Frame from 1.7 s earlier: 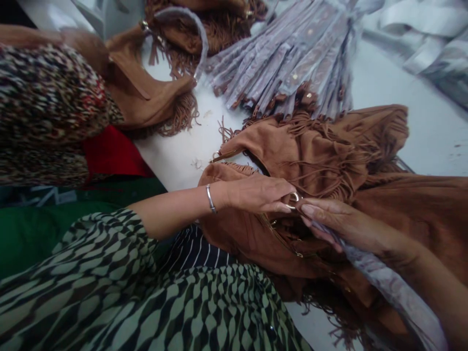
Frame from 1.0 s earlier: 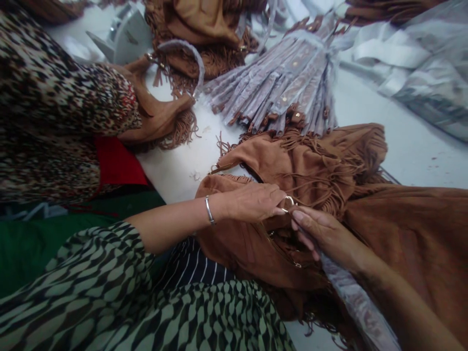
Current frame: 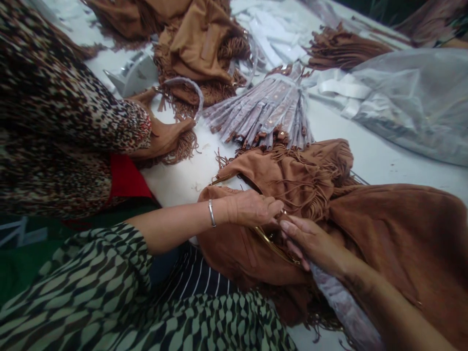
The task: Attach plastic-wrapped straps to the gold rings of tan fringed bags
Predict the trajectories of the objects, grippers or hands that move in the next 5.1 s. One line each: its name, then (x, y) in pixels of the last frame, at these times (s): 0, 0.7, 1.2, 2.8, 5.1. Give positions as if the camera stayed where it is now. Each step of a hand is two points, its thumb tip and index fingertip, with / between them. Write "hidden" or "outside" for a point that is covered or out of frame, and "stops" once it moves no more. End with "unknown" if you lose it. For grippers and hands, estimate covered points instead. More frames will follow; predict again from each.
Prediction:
tan fringed bag: (249, 249) (244, 248) hidden (213, 40) (213, 40)
plastic-wrapped strap: (340, 297) (353, 302) hidden hidden hidden
tan fringed bag: (282, 177) (282, 177) (282, 177) (282, 177) (273, 225)
right hand: (277, 219)/(282, 235) (287, 223)/(289, 232) unknown

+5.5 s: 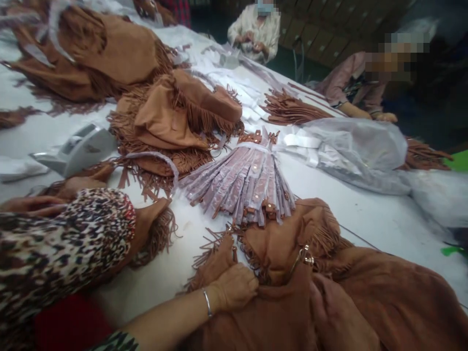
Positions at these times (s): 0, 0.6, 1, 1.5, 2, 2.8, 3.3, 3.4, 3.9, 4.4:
tan fringed bag: (267, 314) (240, 280) (254, 284) (259, 292) (262, 295) outside outside outside outside (248, 340)
plastic-wrapped strap: hidden (268, 180) (273, 182) (266, 214) (256, 258) outside outside outside outside outside
left hand: (257, 296)/(253, 287) (257, 293)/(254, 284) (255, 290)/(253, 284) (256, 288)/(252, 282) (261, 293)/(262, 282) outside/(305, 348) outside outside (279, 326)/(271, 314) (242, 242)/(236, 244)
right hand: (310, 285)/(306, 279) (263, 190)/(263, 200) (272, 200)/(275, 211) unknown

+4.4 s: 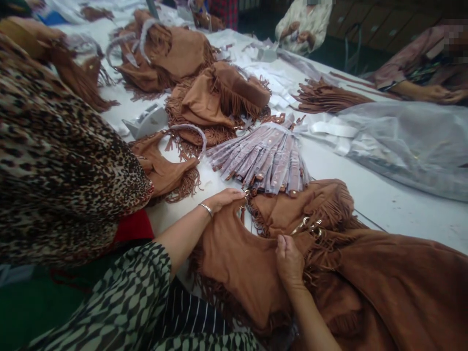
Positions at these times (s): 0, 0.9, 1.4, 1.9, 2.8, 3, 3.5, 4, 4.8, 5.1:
tan fringed bag: (241, 263) (243, 298) (245, 301) (244, 297) (251, 299) (250, 299) (251, 299) (250, 303) (250, 300) (245, 302)
plastic-wrapped strap: (302, 348) (290, 347) outside outside outside outside outside outside (288, 346) (280, 327)
left hand: (250, 196)/(245, 201) (265, 274)/(265, 251) (257, 275)/(258, 262) (257, 280)/(256, 273) (258, 282)/(258, 275) (257, 281)/(258, 274) (258, 282)/(259, 272) (256, 292)/(257, 287) (266, 302)/(262, 286) (261, 297)/(257, 270)
right hand: (281, 237)/(277, 240) (283, 268)/(277, 278) (272, 291)/(275, 308) (264, 293)/(264, 306) (265, 295)/(261, 306) (266, 291)/(266, 303) (266, 289)/(265, 301) (268, 282)/(276, 294) (268, 271)/(274, 280) (266, 253)/(272, 262)

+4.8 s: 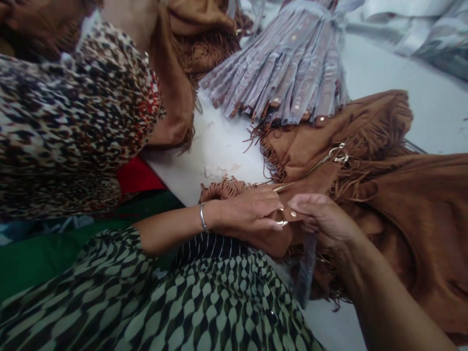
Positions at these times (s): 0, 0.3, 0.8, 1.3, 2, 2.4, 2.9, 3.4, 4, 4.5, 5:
tan fringed bag: (267, 229) (261, 231) (258, 204) (270, 215) (270, 215) (270, 215) (273, 204) (287, 214) (267, 247) (264, 248) (262, 227)
plastic-wrapped strap: (307, 263) (298, 249) (306, 185) (312, 180) (281, 169) (307, 142) (370, 130) (376, 151) (357, 215) (351, 228) (326, 228)
left hand: (284, 230)/(279, 218) (278, 226)/(274, 205) (272, 135)/(268, 140) (297, 203)/(294, 196) (284, 153)/(278, 177) (299, 120)/(285, 146) (355, 176)/(336, 164) (359, 208)/(339, 165) (331, 240)/(345, 236) (336, 235)/(325, 249) (335, 223)/(321, 239)
right hand: (288, 204)/(293, 211) (285, 186)/(291, 196) (341, 157)/(330, 168) (312, 184)/(312, 187) (291, 166)/(279, 143) (348, 129)/(333, 153) outside/(467, 86) (456, 106)/(440, 138) (407, 227)/(378, 238) (370, 241)/(356, 260) (354, 229)/(352, 253)

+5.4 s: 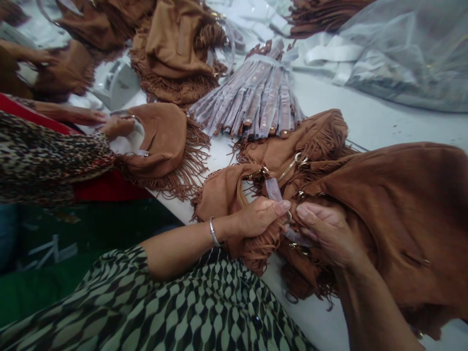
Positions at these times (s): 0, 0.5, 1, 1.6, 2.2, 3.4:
plastic-wrapped strap: (282, 214) (279, 227) (282, 228) (285, 207) (280, 216) (286, 207)
left hand: (290, 202)/(284, 225) (287, 203)/(279, 223) (287, 200)/(276, 216) (286, 227)/(288, 235) (281, 233)/(276, 246) (289, 260)/(295, 226)
right hand: (297, 208)/(295, 223) (290, 215)/(292, 228) (287, 217)/(285, 232) (296, 222)/(306, 238) (292, 235)/(299, 258) (297, 234)/(312, 246)

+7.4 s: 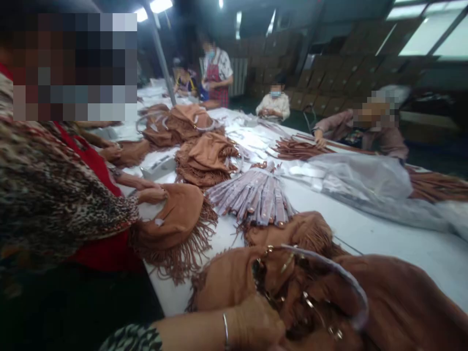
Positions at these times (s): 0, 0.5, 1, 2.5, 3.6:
tan fringed bag: (238, 288) (207, 189) (203, 151) stops
plastic-wrapped strap: (336, 270) (275, 95) hidden (213, 128) (213, 128)
tan fringed bag: (402, 307) (402, 307) outside (303, 263) (304, 215)
left hand: (282, 346)/(267, 325) (255, 166)/(236, 162) (233, 297)/(236, 285) (282, 266)/(282, 256) (275, 263)/(278, 252)

